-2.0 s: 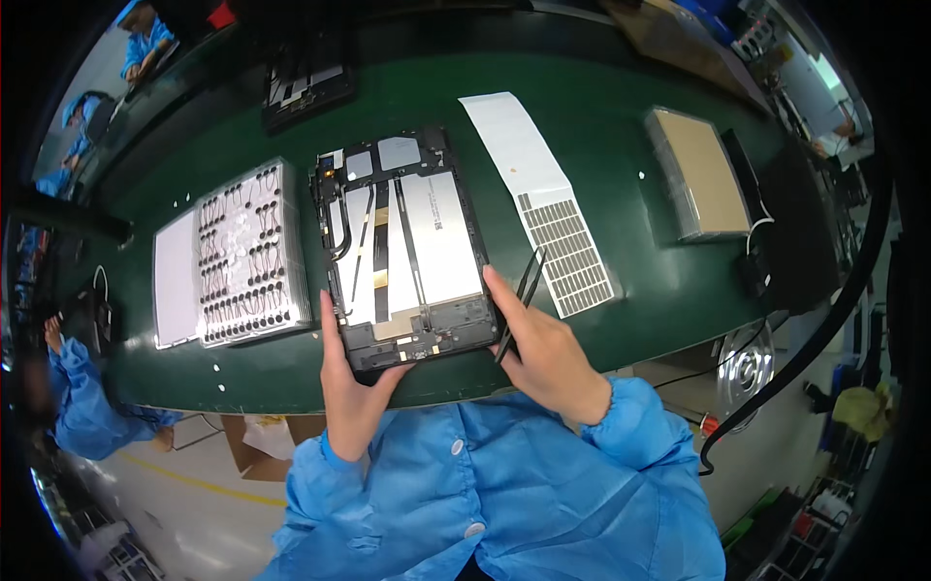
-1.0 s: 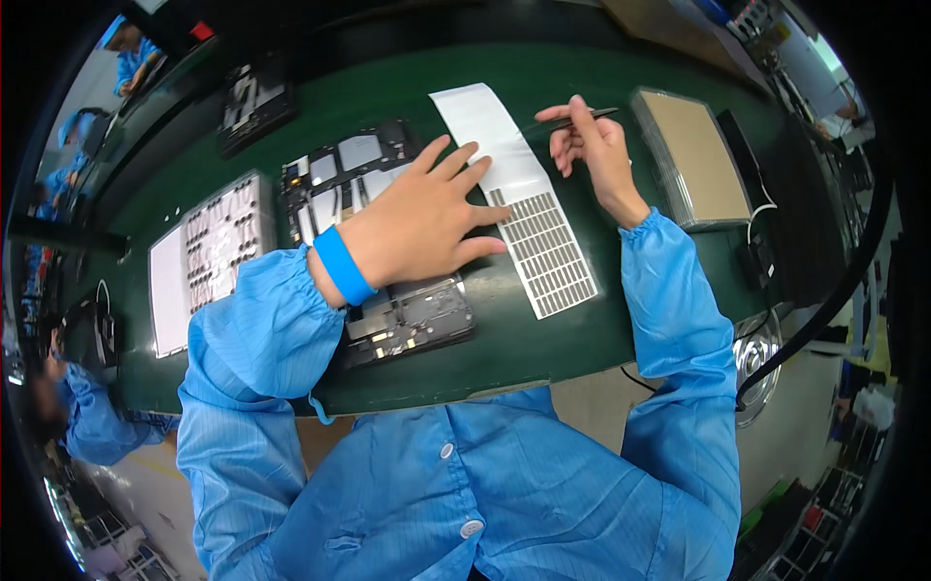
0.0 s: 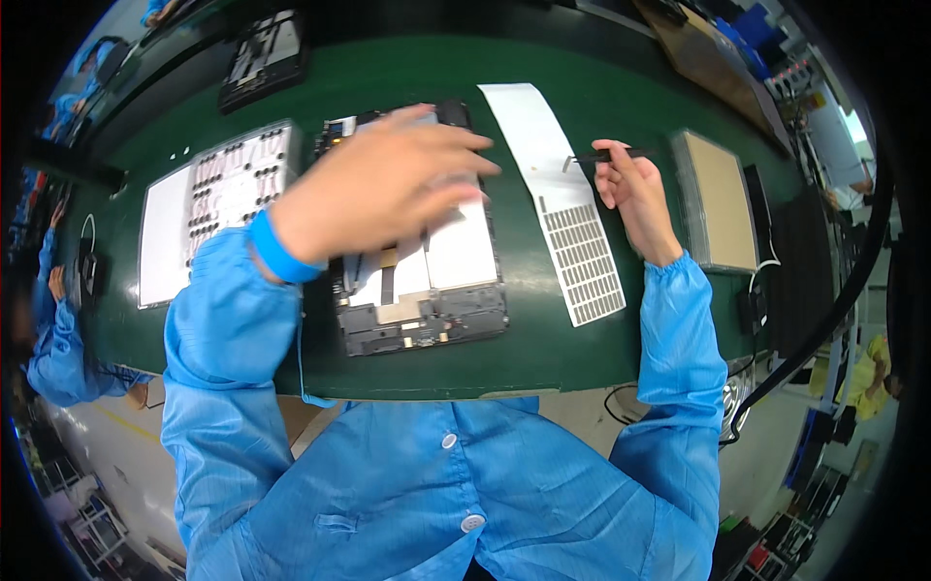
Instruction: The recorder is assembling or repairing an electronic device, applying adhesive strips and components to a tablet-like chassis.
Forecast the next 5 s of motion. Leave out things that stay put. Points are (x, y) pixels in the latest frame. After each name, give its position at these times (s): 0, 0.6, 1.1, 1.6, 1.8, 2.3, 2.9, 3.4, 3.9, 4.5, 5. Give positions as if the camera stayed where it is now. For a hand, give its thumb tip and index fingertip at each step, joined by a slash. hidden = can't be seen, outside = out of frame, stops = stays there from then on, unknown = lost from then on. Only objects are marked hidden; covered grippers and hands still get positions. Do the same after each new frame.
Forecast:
black tweezers: (604, 155) (425, 76) (448, 64) (414, 89) (413, 90) (559, 79) (575, 171) (595, 144) (478, 88) (489, 65) (268, 122)
white sheet of adhesive strips: (560, 200) (560, 200) (560, 200) (560, 200) (560, 200) (560, 200) (552, 213) (514, 106) stops
small gray adhesive strip: (566, 164) (368, 124) (383, 98) (358, 142) (359, 140) hidden hidden hidden hidden hidden hidden
small gray adhesive strip: (541, 205) (541, 205) (541, 205) (541, 205) (541, 205) (541, 205) (541, 205) (550, 161) (431, 126) hidden hidden
left hand: (465, 197)/(481, 167) (348, 159)/(346, 137) (344, 140)/(358, 123) (335, 144)/(348, 132) (324, 157)/(362, 140) (322, 156)/(372, 138) (528, 248)/(546, 225) (432, 160)/(440, 150) (393, 135)/(408, 118) (401, 158)/(427, 127) (206, 153)/(215, 151)
right hand: (618, 144)/(591, 144) (409, 66)/(414, 86) (448, 41)/(438, 65) (398, 80)/(404, 96) (395, 84)/(403, 98) (545, 72)/(539, 79) (562, 174)/(557, 174) (593, 134)/(578, 140) (465, 78)/(465, 93) (473, 60)/(473, 60) (279, 136)/(255, 137)

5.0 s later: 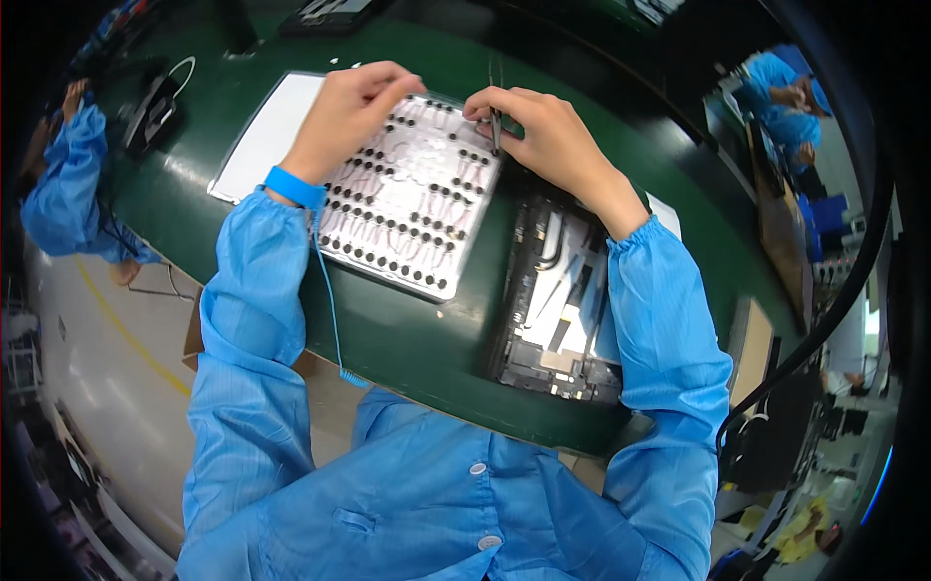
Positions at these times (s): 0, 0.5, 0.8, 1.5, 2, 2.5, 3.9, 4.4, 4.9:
open tablet chassis: (564, 298) (564, 298) (564, 298) (564, 298) (564, 298) (564, 298) (562, 285) (579, 297) (598, 254)
black tweezers: (496, 109) (467, 97) (465, 90) (478, 81) (563, 88) (717, 216) (643, 206) (672, 261) (704, 282)
small round wired component: hidden (432, 111) (433, 111) (433, 113) (518, 127) (676, 197) (614, 220) hidden hidden
left hand: (409, 86)/(412, 89) (420, 100)/(420, 100) (426, 113)/(425, 109) (417, 119)/(415, 118) (501, 127)/(497, 123) (676, 202)/(691, 186) (618, 231)/(612, 220) (613, 230)/(635, 199) (545, 267)/(525, 183)
right hand: (494, 128)/(476, 112) (466, 119)/(449, 108) (446, 113)/(441, 96) (454, 108)/(458, 86) (535, 127)/(547, 99) (698, 213)/(693, 190) (615, 220)/(628, 198) (646, 260)/(671, 244) (669, 267)/(703, 263)

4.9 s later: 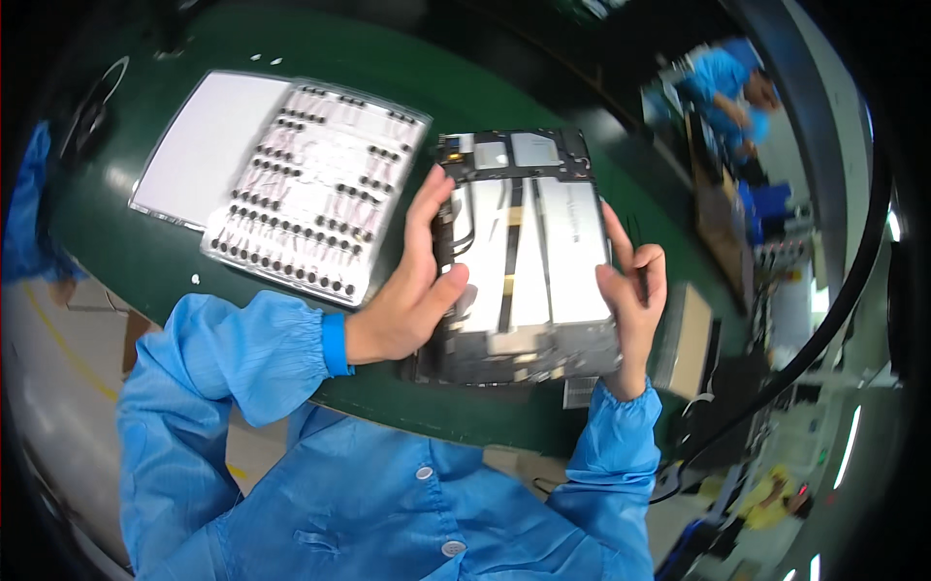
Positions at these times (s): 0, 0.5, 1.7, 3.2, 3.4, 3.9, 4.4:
open tablet chassis: (524, 254) (535, 77) (399, 20) stops
open tablet chassis: hidden (498, 271) (498, 271) (498, 271) (498, 271) (498, 271) (472, 284)
black tweezers: (640, 279) (594, 89) (615, 312) (637, 316) (627, 310) (635, 303) (602, 219)
white sheet of adhesive strips: (580, 386) hidden (608, 311) (590, 306) stops
small gray adhesive strip: hidden hidden hidden hidden (588, 316) (605, 300) (570, 226)
left hand: (467, 269)/(447, 181) (501, 294)/(504, 217) (556, 339)/(587, 306) (558, 340)/(583, 334) (558, 341)/(585, 333) (560, 346)/(587, 327) (458, 219)/(473, 157)
right hand: (602, 263)/(639, 260) (576, 86)/(594, 86) (581, 332)/(604, 301) (623, 303)/(618, 301) (617, 306)/(611, 304) (634, 296)/(623, 296) (594, 214)/(572, 214)

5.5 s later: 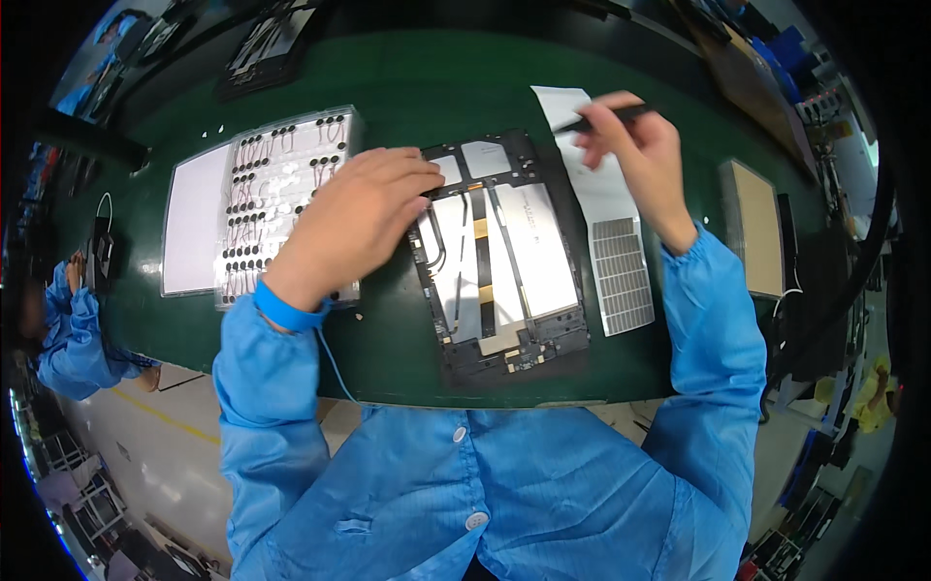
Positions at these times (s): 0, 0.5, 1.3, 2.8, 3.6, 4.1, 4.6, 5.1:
black tweezers: (599, 119) (662, 204) (573, 121) (340, 90) (339, 73) (327, 79) (346, 60) (502, 48)
small gray adhesive strip: hidden (622, 225) (526, 155) hidden hidden hidden hidden hidden
small round wired component: hidden hidden hidden (333, 121) (310, 125) (301, 128) (311, 115) (435, 78)
left hand: (419, 195)/(436, 171) (589, 285)/(611, 255) (485, 195)/(491, 167) (504, 298)/(495, 286) (302, 137)/(294, 131) (298, 142)/(285, 137) (312, 124)/(302, 117) (424, 90)/(427, 63)
right hand: (591, 116)/(579, 117) (661, 195)/(648, 198) (569, 111)/(554, 128) (364, 109)/(329, 114) (313, 105)/(317, 83) (299, 115)/(305, 90) (310, 96)/(320, 73) (458, 70)/(454, 52)

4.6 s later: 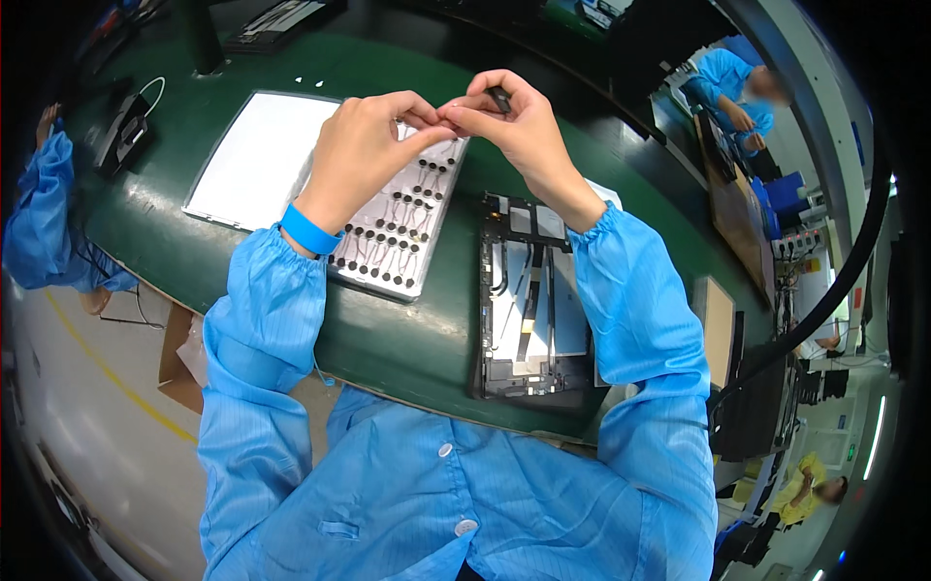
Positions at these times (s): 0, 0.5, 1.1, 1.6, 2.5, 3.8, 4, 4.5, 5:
open tablet chassis: (534, 301) (534, 301) (539, 308) (528, 309) (529, 303) (623, 250) (616, 267) (578, 155) (509, 84)
black tweezers: (499, 99) (620, 157) (615, 225) (598, 219) (590, 217) (663, 305) (634, 307) hidden hidden
small round wired component: (445, 123) (576, 155) (575, 237) (564, 235) (560, 231) hidden hidden hidden hidden
left hand: (444, 131)/(432, 120) (567, 160)/(580, 145) (571, 245)/(564, 237) (564, 244)/(558, 237) (557, 238)/(549, 229) (537, 269)/(525, 203) (512, 279)/(522, 212) (498, 243)/(481, 192) (529, 285)/(534, 274)
right hand: (458, 109)/(470, 94) (595, 159)/(586, 141) (587, 232)/(599, 217) (568, 234)/(583, 216) (560, 231)/(577, 215) (624, 290)/(658, 285) (598, 305)/(622, 288) (625, 159)/(613, 160) (546, 84)/(554, 96)

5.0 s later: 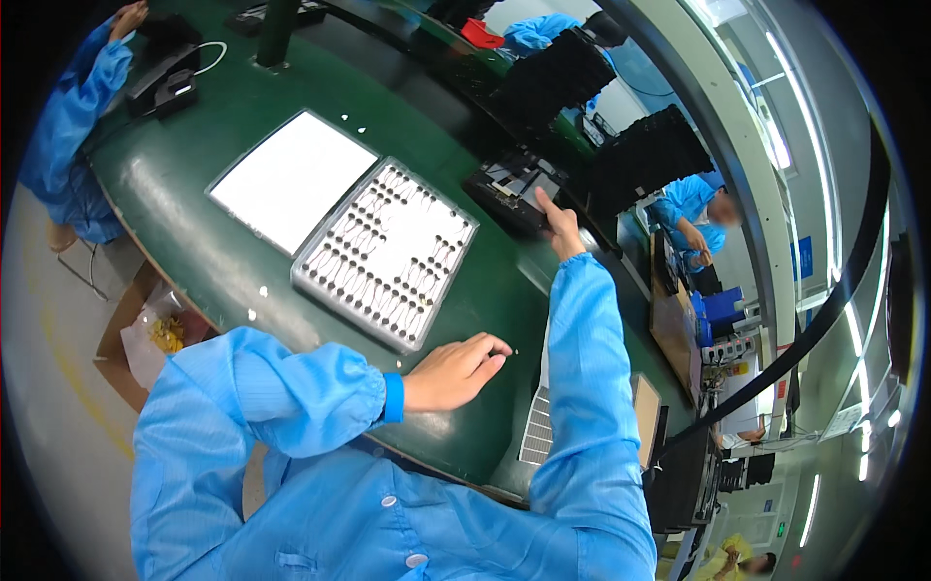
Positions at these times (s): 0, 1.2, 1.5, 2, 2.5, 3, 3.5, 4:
open tablet chassis: (519, 189) (483, 139) stops
black tweezers: hidden (611, 59) (617, 63) (626, 69) (636, 75) (642, 77) hidden hidden
stack of black tablet chassis: (575, 65) (565, 60) (561, 58) (584, 69) (589, 62) (587, 64) (594, 67) (618, 82)
left hand: (501, 361)/(503, 353) (503, 407)/(506, 414) (504, 409)/(505, 418) (503, 409)/(504, 418) (504, 411)/(505, 420) stops
right hand: (540, 192)/(542, 203) (552, 71)/(596, 41) (551, 69)/(577, 29) (613, 77)/(640, 97) (588, 88)/(619, 55) (595, 95)/(623, 63) (637, 74)/(612, 85) (652, 91)/(635, 92)

